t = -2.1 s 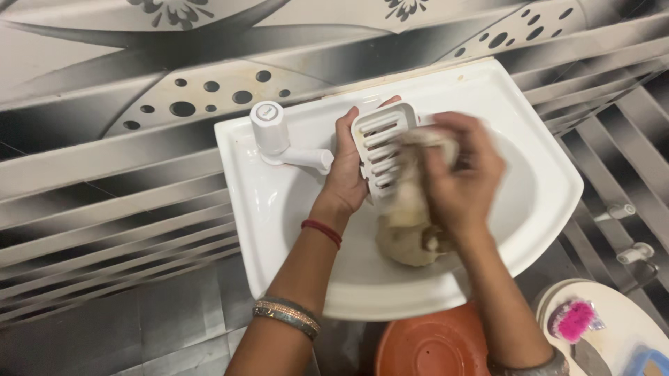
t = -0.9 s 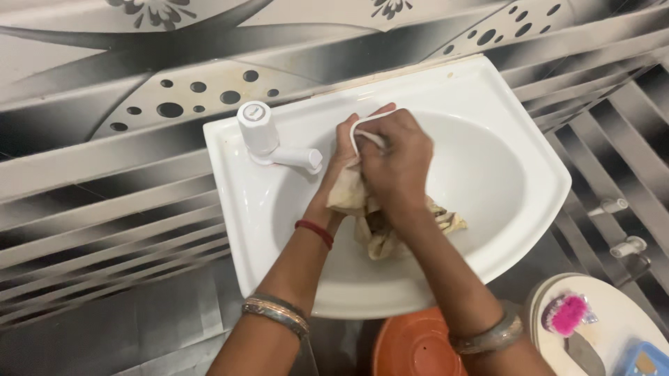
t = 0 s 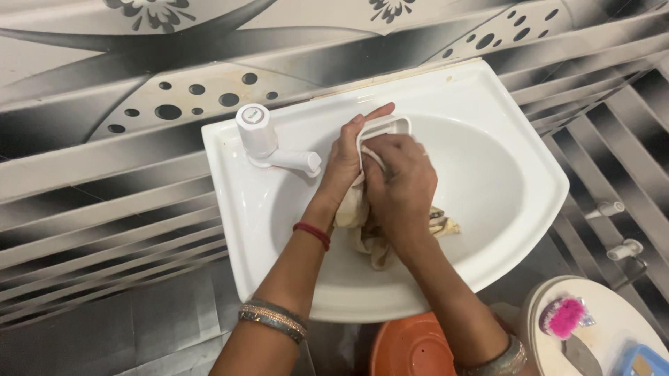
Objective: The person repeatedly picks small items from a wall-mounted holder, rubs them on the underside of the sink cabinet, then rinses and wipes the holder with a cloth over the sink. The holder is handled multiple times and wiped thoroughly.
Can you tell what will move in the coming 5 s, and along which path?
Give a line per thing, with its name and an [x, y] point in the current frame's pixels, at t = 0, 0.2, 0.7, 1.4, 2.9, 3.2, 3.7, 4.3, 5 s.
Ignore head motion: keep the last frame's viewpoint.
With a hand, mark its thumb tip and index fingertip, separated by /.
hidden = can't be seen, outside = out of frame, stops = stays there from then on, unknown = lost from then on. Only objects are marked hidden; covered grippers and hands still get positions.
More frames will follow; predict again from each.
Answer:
stained beige cloth: [370, 223] [372, 211] [368, 219] [370, 223] [367, 218] [367, 211] [366, 220] [375, 207] [373, 211]
right hand: [369, 159]/[371, 147] [397, 135]/[405, 135] [371, 144]/[378, 140] [368, 156]/[369, 143] [369, 148]/[374, 141] [381, 147]/[383, 141] [372, 154]/[375, 147] [398, 134]/[404, 130] [397, 145]/[401, 137]

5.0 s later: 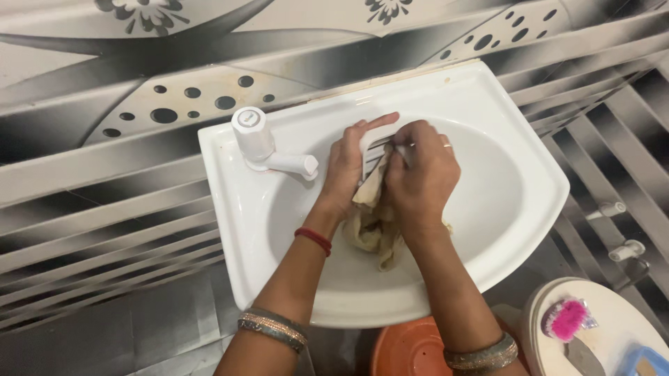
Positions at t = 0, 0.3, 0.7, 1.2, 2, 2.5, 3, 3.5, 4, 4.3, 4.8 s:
white slotted soap dish: [376, 153] [366, 144] [369, 139] [371, 140] [371, 144] [368, 145] [370, 147] [363, 150] [366, 142] [374, 155] [385, 151]
stained beige cloth: [373, 215] [369, 211] [369, 208] [364, 212] [364, 223] [367, 217] [360, 225] [369, 219] [386, 207] [415, 206] [391, 214]
left hand: [354, 120]/[395, 116] [339, 116]/[381, 105] [342, 116]/[385, 102] [339, 116]/[384, 105] [335, 118]/[382, 106] [339, 122]/[384, 111] [339, 123]/[385, 117] [320, 110]/[376, 111] [311, 109]/[360, 99] [306, 113]/[358, 103] [341, 115]/[384, 120]
right hand: [396, 149]/[400, 141] [382, 153]/[396, 141] [385, 145]/[405, 136] [372, 157]/[391, 147] [379, 167]/[368, 152] [388, 166]/[378, 151] [365, 171]/[366, 161] [369, 167]/[373, 159] [399, 158]/[420, 153] [460, 152]/[450, 135] [397, 146]/[409, 142]

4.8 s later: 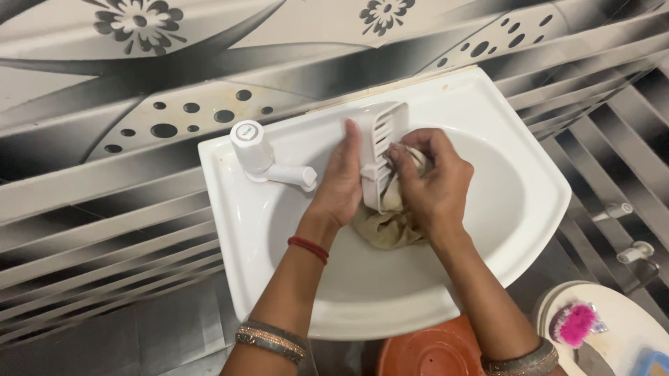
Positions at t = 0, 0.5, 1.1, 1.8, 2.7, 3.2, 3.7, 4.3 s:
white slotted soap dish: [384, 154] [370, 153] [368, 150] [359, 151] [355, 152] [352, 151] [358, 154] [358, 150]
stained beige cloth: [391, 215] [378, 214] [369, 221] [367, 223] [362, 227] [356, 225] [362, 224] [360, 220]
left hand: [339, 119]/[382, 123] [326, 125]/[369, 118] [331, 123]/[371, 117] [321, 123]/[370, 120] [315, 129]/[364, 132] [315, 128]/[363, 131] [323, 129]/[365, 126] [322, 127]/[366, 123]
right hand: [395, 149]/[406, 145] [374, 155]/[401, 140] [365, 169]/[388, 161] [368, 165]/[383, 152] [351, 173]/[372, 151] [353, 174]/[366, 156] [368, 166]/[370, 160] [367, 166]/[368, 157]

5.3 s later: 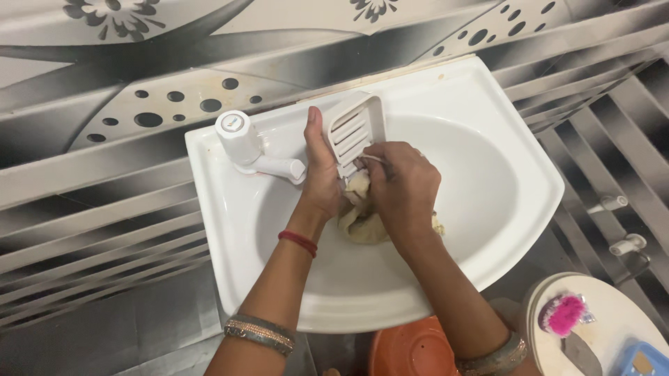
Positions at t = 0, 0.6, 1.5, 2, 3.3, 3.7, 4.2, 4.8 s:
white slotted soap dish: [354, 138] [353, 140] [353, 142] [347, 142] [351, 128] [354, 125] [353, 119] [355, 127]
stained beige cloth: [362, 213] [358, 221] [356, 223] [375, 204] [355, 221] [352, 220] [351, 217] [360, 215]
right hand: [371, 158]/[371, 150] [357, 175]/[355, 166] [351, 176]/[349, 168] [390, 149]/[396, 143] [349, 175]/[352, 164] [349, 168]/[370, 154] [351, 166]/[373, 150] [368, 157]/[396, 141]

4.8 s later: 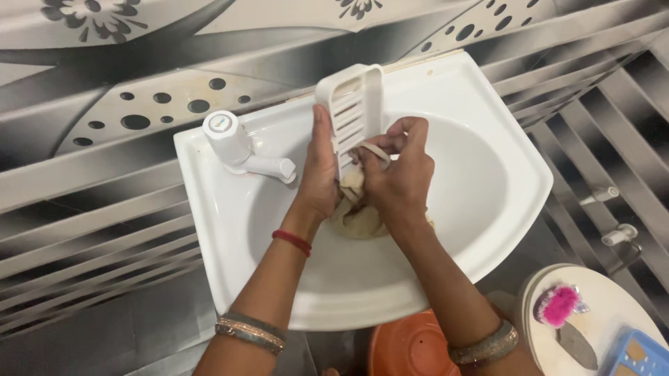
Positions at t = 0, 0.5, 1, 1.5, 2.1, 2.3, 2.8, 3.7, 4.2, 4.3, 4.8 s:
white slotted soap dish: [351, 120] [345, 117] [343, 116] [338, 122] [351, 124] [348, 125] [352, 128] [349, 129] [354, 129] [346, 122] [342, 130]
left hand: [311, 110]/[357, 102] [304, 105]/[354, 98] [301, 109]/[349, 100] [293, 108]/[341, 99] [312, 107]/[359, 115] [312, 108]/[357, 114] [312, 113]/[356, 116] [315, 106]/[358, 119] [312, 108]/[355, 114] [312, 107]/[355, 116] [297, 111]/[350, 114]
right hand: [364, 150]/[392, 133] [345, 168]/[372, 149] [346, 168]/[371, 150] [363, 156]/[385, 138] [344, 176]/[359, 154] [357, 160]/[372, 141] [352, 164]/[372, 145] [352, 165]/[365, 147] [355, 162]/[373, 145] [344, 171]/[360, 154] [335, 182]/[351, 167]

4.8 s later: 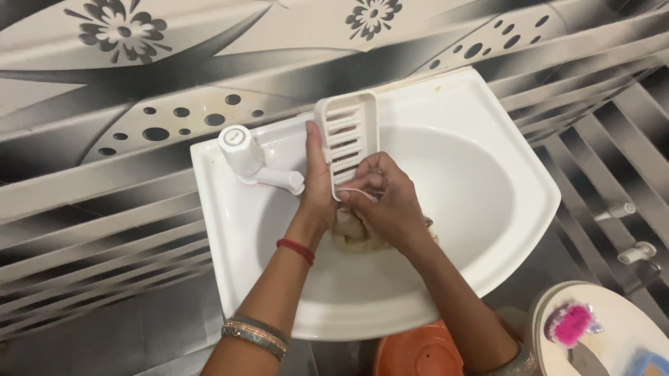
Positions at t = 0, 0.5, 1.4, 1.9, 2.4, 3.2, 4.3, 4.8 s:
white slotted soap dish: [348, 142] [358, 150] [362, 160] [363, 161] [357, 162] [367, 164] [378, 170] [379, 178]
stained beige cloth: [358, 230] [419, 186] [384, 225] [381, 220] [362, 224] [367, 227] [395, 223] [381, 231]
left hand: [306, 124]/[356, 127] [324, 129]/[369, 132] [344, 137]/[368, 136] [343, 141]/[372, 141] [337, 142]/[365, 149] [349, 144]/[373, 152] [367, 147]/[386, 158] [360, 154]/[386, 162]
right hand: [341, 192]/[357, 178] [481, 124]/[498, 109] [381, 140]/[381, 127] [379, 162]/[392, 145] [363, 191]/[378, 177] [372, 193]/[383, 178] [393, 154]/[401, 137] [394, 197]/[412, 184]

